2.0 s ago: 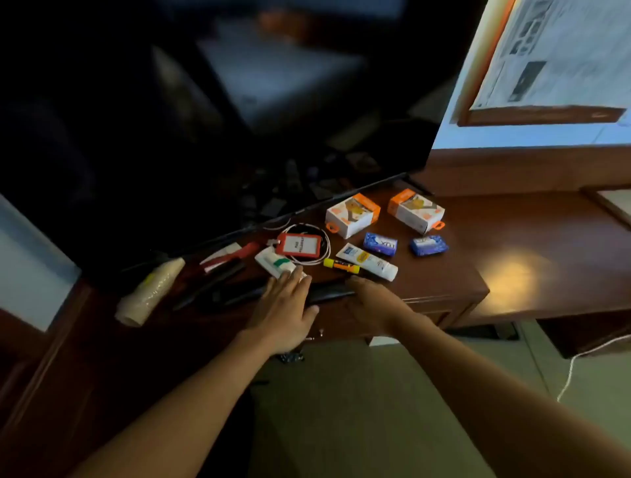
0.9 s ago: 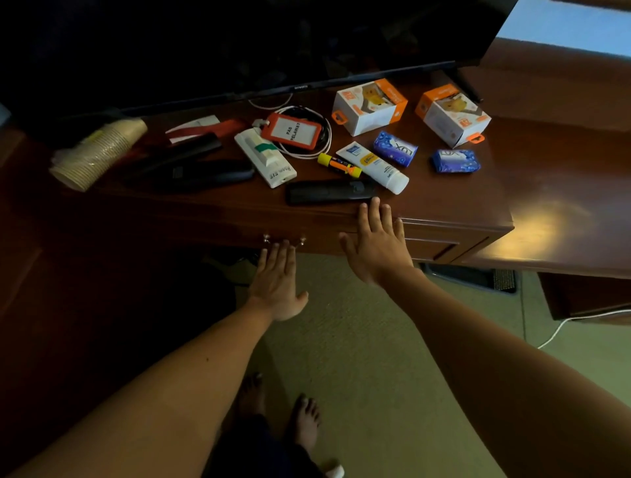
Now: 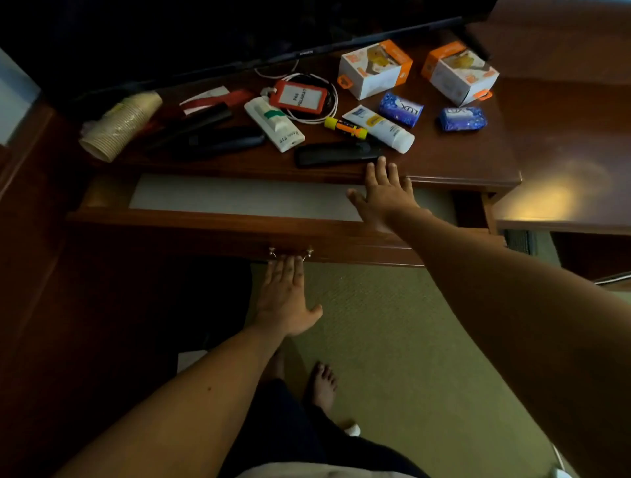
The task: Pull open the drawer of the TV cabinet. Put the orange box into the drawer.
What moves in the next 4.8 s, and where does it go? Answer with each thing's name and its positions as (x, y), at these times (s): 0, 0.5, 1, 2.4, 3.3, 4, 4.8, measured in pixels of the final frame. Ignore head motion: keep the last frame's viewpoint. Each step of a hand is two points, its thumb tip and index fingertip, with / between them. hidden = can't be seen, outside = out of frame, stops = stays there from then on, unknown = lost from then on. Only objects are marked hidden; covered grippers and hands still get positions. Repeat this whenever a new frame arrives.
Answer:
wooden drawer with white lining: (286, 215) (282, 225) (284, 230) (278, 242) (326, 270) stops
orange and white charger box: (375, 69) (375, 69) (375, 69) (375, 69) (375, 69) (375, 69) (395, 65)
left hand: (324, 301)/(298, 253) (329, 335)/(295, 286) (329, 355)/(295, 303) (324, 390)/(290, 334) (370, 274)/(350, 210) (422, 103)/(400, 60) (406, 81)/(421, 58)
right hand: (350, 189)/(373, 162) (349, 190)/(371, 164) (349, 193)/(371, 164) (349, 197)/(371, 169) (378, 175)/(391, 161) (467, 95)/(480, 83) (475, 95)/(472, 65)

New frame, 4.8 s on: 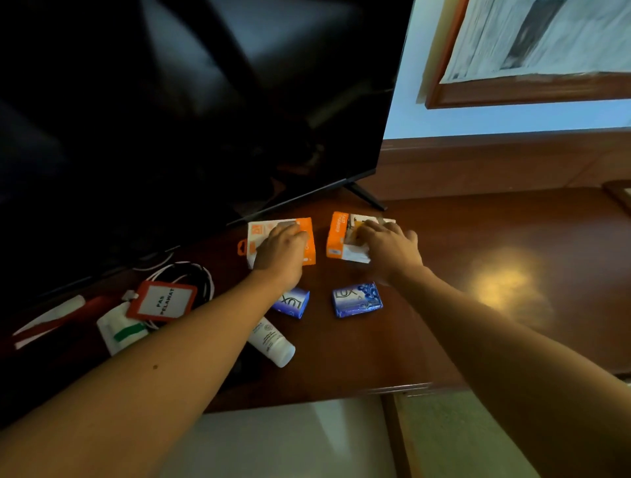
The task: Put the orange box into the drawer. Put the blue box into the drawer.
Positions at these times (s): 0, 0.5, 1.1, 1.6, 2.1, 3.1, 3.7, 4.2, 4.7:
orange and white charger box: (280, 239) (285, 240) (296, 244) (296, 310) outside outside outside outside outside
orange and white charger box: (357, 238) (363, 241) (361, 237) (382, 318) outside outside outside outside outside
left hand: (288, 262)/(303, 234) (323, 255)/(310, 226) (320, 252)/(288, 215) (323, 333)/(269, 282) outside outside outside outside/(313, 418) (291, 321)/(304, 274)
right hand: (367, 266)/(358, 235) (343, 241)/(364, 228) (336, 249)/(369, 218) (352, 337)/(405, 291) outside outside outside (366, 476)/(360, 418) (361, 327)/(345, 278)

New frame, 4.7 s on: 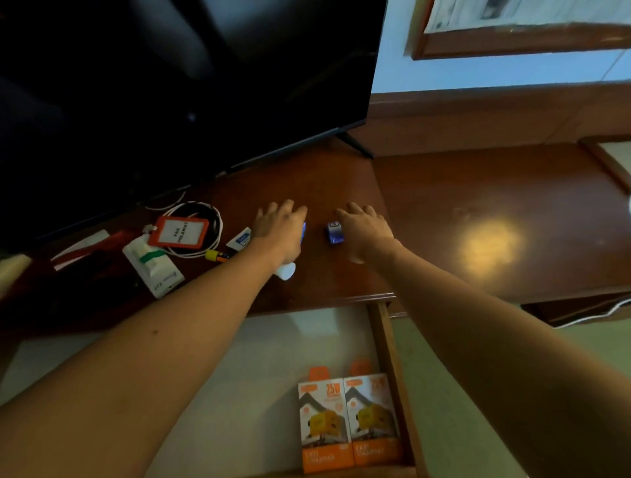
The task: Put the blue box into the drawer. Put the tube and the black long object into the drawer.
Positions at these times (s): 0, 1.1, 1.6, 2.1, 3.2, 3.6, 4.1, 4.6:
blue Lux soap box: (298, 231) (327, 330) (314, 346) (308, 342) (324, 350) (312, 354) stops
blue Lux soap box: (339, 233) (353, 324) (343, 345) (342, 344) (347, 350) (345, 352) stops
flat black remote control: (217, 292) (217, 292) (217, 292) (217, 292) (217, 292) (217, 292) (234, 286) (235, 283)
left hand: (291, 244)/(301, 205) (330, 349)/(329, 302) (318, 362)/(314, 329) (308, 353)/(305, 319) (314, 350)/(314, 330) (275, 340)/(271, 319) (229, 299)/(228, 272) (230, 299)/(229, 269)
right hand: (351, 248)/(337, 209) (353, 345)/(352, 309) (351, 355)/(346, 335) (347, 350)/(341, 335) (351, 351)/(346, 341) (313, 333)/(306, 323) (261, 264)/(275, 244) (258, 264)/(268, 244)

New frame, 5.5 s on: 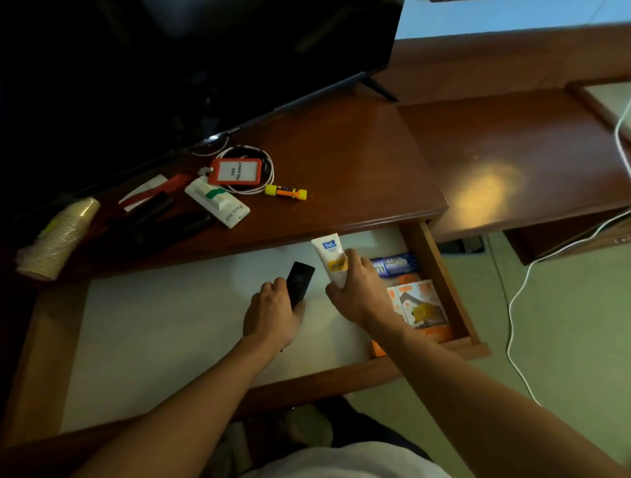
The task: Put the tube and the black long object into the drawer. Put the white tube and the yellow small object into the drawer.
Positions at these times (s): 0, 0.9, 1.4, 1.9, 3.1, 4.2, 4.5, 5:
white tube with blue and yellow label: (334, 261) (344, 333) (353, 335) (354, 331) (353, 328) (347, 323) stops
flat black remote control: (294, 294) (297, 334) (298, 332) (311, 329) (332, 326) (326, 328) stops
white tube pack with green band: (218, 201) (218, 201) (218, 201) (218, 201) (218, 201) (213, 194) (226, 209) (228, 212)
left hand: (305, 300)/(286, 289) (303, 334)/(284, 309) (307, 333)/(288, 293) (319, 332)/(296, 293) (334, 341)/(315, 285) (240, 205)/(217, 192) (238, 193)/(190, 184) (237, 199)/(195, 185)
right hand: (330, 286)/(344, 254) (321, 327)/(322, 295) (336, 328)/(330, 296) (334, 315)/(336, 300) (345, 310)/(342, 298) (286, 203)/(287, 188) (284, 197)/(285, 186) (291, 196)/(287, 184)

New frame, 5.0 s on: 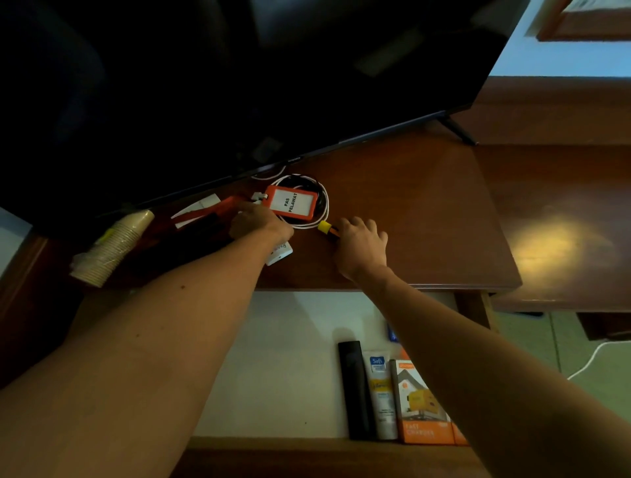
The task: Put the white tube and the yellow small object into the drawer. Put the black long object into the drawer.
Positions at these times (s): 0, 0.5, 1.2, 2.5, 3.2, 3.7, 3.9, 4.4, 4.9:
white tube pack with green band: (273, 243) (261, 242) (290, 337) (310, 401) (317, 409) (289, 413) stops
yellow glue stick: (333, 232) (335, 236) (336, 327) (341, 414) (340, 420) (336, 412) stops
slim black remote control: (185, 237) (185, 237) (185, 237) (185, 237) (185, 237) (185, 237) (186, 238) (190, 237) (208, 259)
rounded black remote control: (213, 256) (213, 256) (213, 256) (213, 256) (213, 256) (213, 256) (209, 258) (205, 260) (254, 278)
left hand: (285, 232)/(246, 211) (273, 230)/(259, 223) (303, 354)/(277, 323) (323, 405)/(308, 347) (316, 411)/(308, 342) (197, 303)/(195, 279) (167, 272)/(164, 243) (161, 272)/(166, 243) (188, 287)/(175, 263)
right hand: (342, 241)/(339, 226) (341, 249)/(340, 235) (334, 341)/(340, 305) (345, 398)/(333, 378) (338, 388)/(337, 375) (228, 293)/(222, 279) (192, 281)/(198, 247) (208, 275)/(197, 240) (231, 300)/(249, 272)

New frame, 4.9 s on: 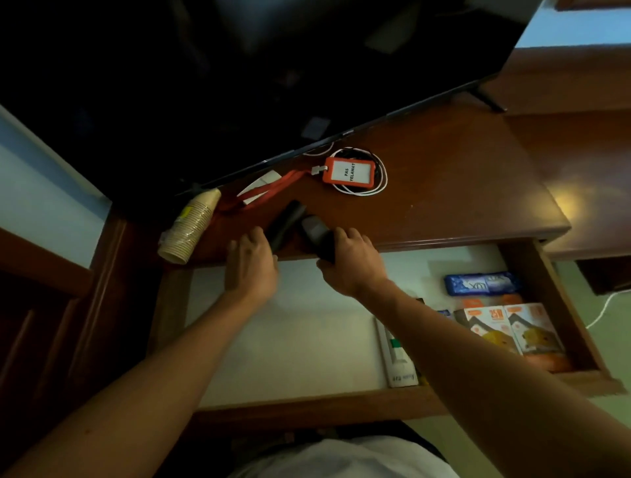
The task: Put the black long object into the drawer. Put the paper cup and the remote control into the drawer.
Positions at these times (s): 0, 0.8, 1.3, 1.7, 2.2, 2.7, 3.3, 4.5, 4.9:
slim black remote control: (273, 235) (317, 319) (321, 329) (322, 331) (329, 341) (333, 342) (347, 345) (340, 344) (340, 344)
rounded black remote control: (325, 245) (354, 340) (353, 341) (356, 343) (367, 348) (369, 348) (370, 347) (362, 345) (362, 345)
left hand: (274, 255)/(258, 234) (320, 339)/(306, 327) (331, 347)/(314, 321) (326, 321)/(316, 274) (335, 331)/(332, 293) (338, 323)/(333, 295) (342, 367)/(339, 295) (215, 240)/(207, 216) (212, 245)/(190, 213)
right hand: (319, 262)/(330, 236) (348, 343)/(360, 325) (342, 343)/(361, 319) (337, 329)/(343, 293) (350, 332)/(359, 305) (350, 332)/(358, 306) (357, 331)/(360, 306) (256, 224)/(254, 197) (252, 228)/(248, 205)

